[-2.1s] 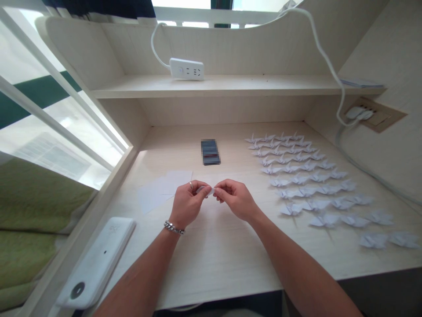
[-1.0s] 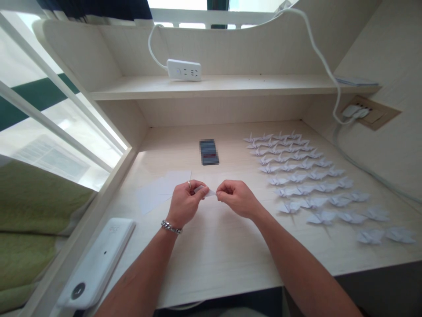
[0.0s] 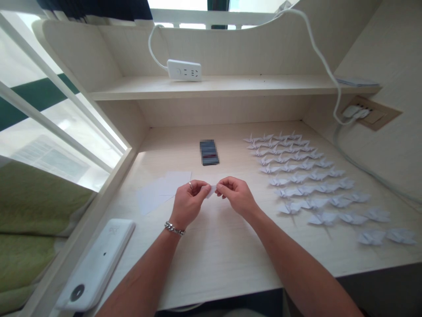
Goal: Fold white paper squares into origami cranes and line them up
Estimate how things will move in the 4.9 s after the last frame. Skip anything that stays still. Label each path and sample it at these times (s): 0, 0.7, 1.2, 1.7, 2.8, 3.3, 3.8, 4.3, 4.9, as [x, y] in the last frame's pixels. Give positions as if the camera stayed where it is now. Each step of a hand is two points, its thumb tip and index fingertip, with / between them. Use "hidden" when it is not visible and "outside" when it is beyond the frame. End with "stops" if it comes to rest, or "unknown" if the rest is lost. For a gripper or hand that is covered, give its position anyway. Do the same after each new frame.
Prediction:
folded white paper: [212, 190] [230, 187] [223, 191] [215, 196] [214, 189] [215, 186] [214, 184] [212, 186] [211, 192]
left hand: [211, 187]/[210, 189] [210, 192]/[211, 194] [212, 194]/[213, 197] [216, 191]/[214, 194] [213, 188]/[212, 187] [214, 190]/[214, 182] [212, 186]/[214, 191] [211, 184]/[210, 184] [211, 184]/[209, 186]
right hand: [217, 186]/[217, 189] [233, 176]/[234, 179] [228, 180]/[228, 183] [219, 190]/[218, 193] [217, 186]/[216, 190] [218, 184]/[219, 182] [213, 191]/[215, 181] [216, 185]/[214, 181] [212, 189]/[212, 191]

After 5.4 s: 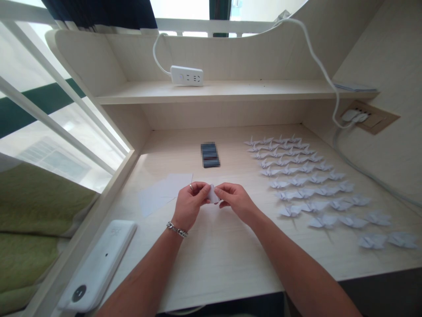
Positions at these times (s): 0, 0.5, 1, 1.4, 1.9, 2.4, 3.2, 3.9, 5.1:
left hand: [211, 187]/[209, 189] [212, 188]/[210, 191] [215, 189]/[212, 188] [218, 194]/[211, 189] [217, 195]/[218, 193] [214, 193]/[215, 192] [209, 189]/[209, 186] [204, 192]/[207, 181] [206, 194]/[207, 181]
right hand: [214, 189]/[212, 194] [215, 192]/[214, 196] [216, 194]/[212, 187] [221, 190]/[219, 184] [221, 190]/[218, 187] [223, 189]/[217, 183] [217, 187]/[221, 188] [211, 194]/[216, 186] [212, 198]/[211, 190]

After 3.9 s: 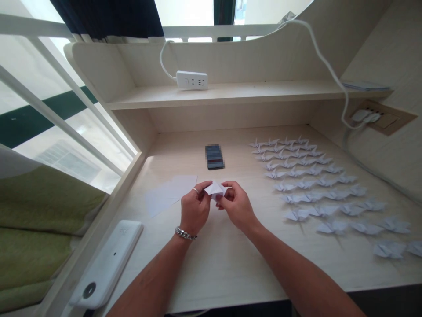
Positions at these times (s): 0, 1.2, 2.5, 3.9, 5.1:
left hand: [209, 194]/[212, 183] [211, 195]/[212, 183] [219, 193]/[220, 189] [219, 195]/[220, 188] [214, 196]/[217, 187]
right hand: [216, 196]/[221, 188] [217, 200]/[216, 192] [218, 196]/[216, 192] [220, 195]/[218, 192] [223, 187]/[220, 185]

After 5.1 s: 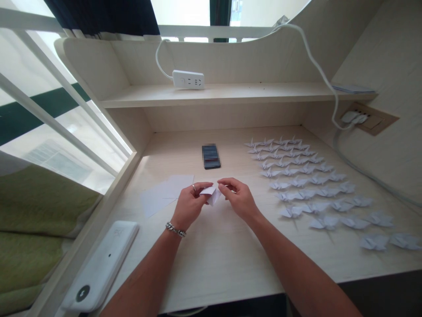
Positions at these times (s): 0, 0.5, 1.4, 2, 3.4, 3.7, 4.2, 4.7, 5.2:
left hand: [211, 195]/[214, 186] [215, 197]/[215, 187] [216, 190]/[213, 193] [217, 191]/[216, 193] [217, 191]/[218, 191] [218, 192]/[217, 190] [218, 192]/[215, 193] stops
right hand: [219, 186]/[217, 184] [217, 193]/[216, 188] [216, 192]/[216, 190] [215, 192]/[216, 192] [217, 192]/[218, 193] [217, 192]/[216, 191] stops

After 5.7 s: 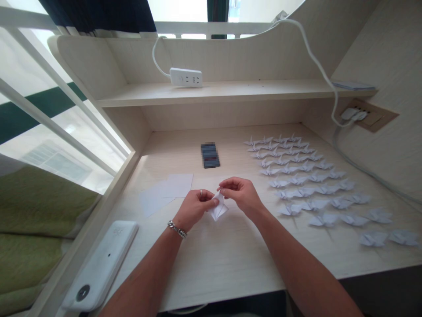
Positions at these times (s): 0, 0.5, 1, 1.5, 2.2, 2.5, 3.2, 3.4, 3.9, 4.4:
folded white paper: [218, 206] [217, 205] [217, 206] [218, 208] [218, 208] [218, 207] [219, 207] [218, 207] [218, 209] [214, 196]
left hand: [220, 202]/[219, 203] [219, 200]/[218, 202] [220, 199]/[219, 201] [221, 199]/[217, 206] [222, 201]/[218, 207] [221, 199]/[219, 205] [221, 201]/[221, 206] [220, 201]/[219, 207] [221, 199]/[222, 203] [215, 189]/[215, 192]

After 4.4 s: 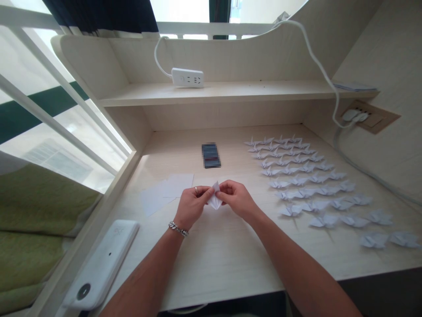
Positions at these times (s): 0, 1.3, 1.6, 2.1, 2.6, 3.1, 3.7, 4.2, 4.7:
left hand: [216, 189]/[216, 192] [223, 199]/[216, 185] [216, 191]/[215, 187] [213, 192]/[214, 190] [216, 189]/[213, 188] [215, 189]/[214, 191] [212, 188]/[211, 191] [211, 187]/[211, 190] [208, 185]/[209, 190]
right hand: [215, 192]/[217, 191] [218, 187]/[221, 184] [216, 190]/[219, 189] [221, 186]/[217, 190] [217, 189]/[220, 183] [215, 190]/[218, 192] [219, 187]/[221, 189] [218, 189]/[220, 194] [215, 192]/[215, 194]

